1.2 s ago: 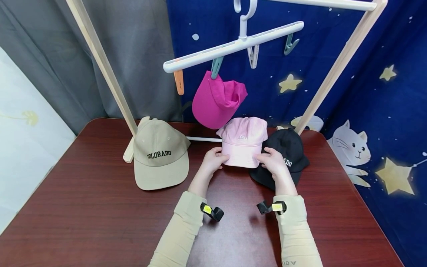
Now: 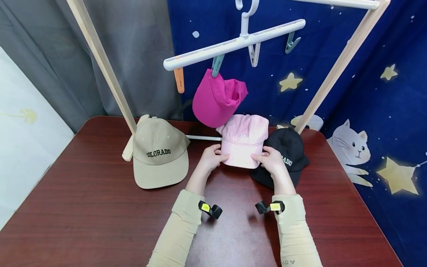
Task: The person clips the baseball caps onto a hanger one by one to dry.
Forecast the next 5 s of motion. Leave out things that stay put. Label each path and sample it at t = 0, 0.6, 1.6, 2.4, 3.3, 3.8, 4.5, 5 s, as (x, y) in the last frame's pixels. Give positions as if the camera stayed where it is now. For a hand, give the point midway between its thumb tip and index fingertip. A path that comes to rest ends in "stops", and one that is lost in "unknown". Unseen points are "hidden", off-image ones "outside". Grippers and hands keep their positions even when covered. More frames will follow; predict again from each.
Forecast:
light pink baseball cap: (243, 140) (247, 140) (252, 140) (257, 138) (258, 132) (260, 131) (261, 127) (258, 126)
left hand: (221, 151) (225, 150) (229, 148) (231, 145) (230, 139) (232, 138) (231, 135) (230, 134)
right hand: (255, 151) (257, 149) (265, 148) (269, 146) (271, 141) (274, 138) stops

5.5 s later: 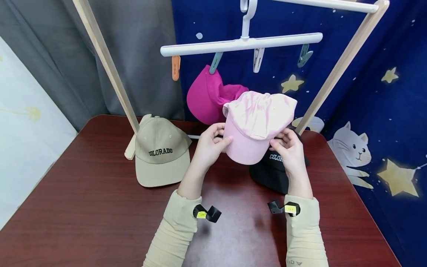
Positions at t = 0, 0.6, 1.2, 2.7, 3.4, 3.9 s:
light pink baseball cap: (256, 125) (259, 121) (259, 119) (252, 117) (249, 117) (248, 118)
left hand: (227, 132) (230, 126) (229, 126) (223, 123) (219, 124) (218, 124)
right hand: (271, 135) (274, 130) (273, 129) (289, 111) (293, 80) (282, 68)

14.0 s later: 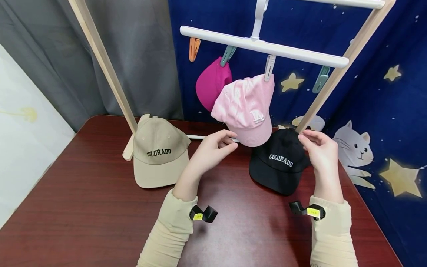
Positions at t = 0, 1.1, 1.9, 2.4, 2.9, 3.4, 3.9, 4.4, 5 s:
left hand: (234, 142) (251, 154) (250, 160) (253, 160) (251, 161) stops
right hand: (299, 134) (306, 155) (302, 165) (300, 166) (299, 167) (300, 166) (300, 167) stops

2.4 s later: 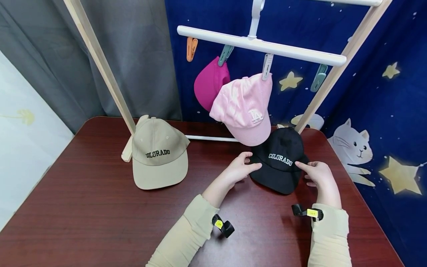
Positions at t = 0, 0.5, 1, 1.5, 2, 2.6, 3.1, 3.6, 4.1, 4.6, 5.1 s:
black Colorado baseball cap: (278, 159) (278, 159) (278, 159) (279, 160) (280, 161) (281, 162) (280, 161) (280, 160) (280, 159) (284, 158) (291, 157)
left hand: (253, 160) (250, 160) (249, 160) (249, 160) (249, 160) (249, 162) (249, 164) (249, 168) (249, 168) (252, 168) (257, 169)
right hand: (299, 165) (299, 166) (299, 165) (299, 166) (300, 168) (301, 169) (301, 167) (301, 165) (303, 163) (312, 161) (322, 160)

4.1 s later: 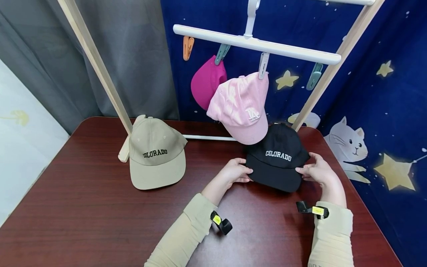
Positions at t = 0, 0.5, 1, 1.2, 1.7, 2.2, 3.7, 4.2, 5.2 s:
black Colorado baseball cap: (277, 157) (281, 156) (287, 156) (291, 155) (297, 154) (299, 153) (299, 142) (293, 140) (289, 137)
left hand: (246, 167) (250, 166) (255, 167) (257, 167) (261, 165) (263, 163) (262, 156) (258, 155) (253, 152)
right hand: (300, 161) (309, 159) (318, 158) (321, 158) (327, 157) (332, 156) (330, 147) (323, 146) (318, 142)

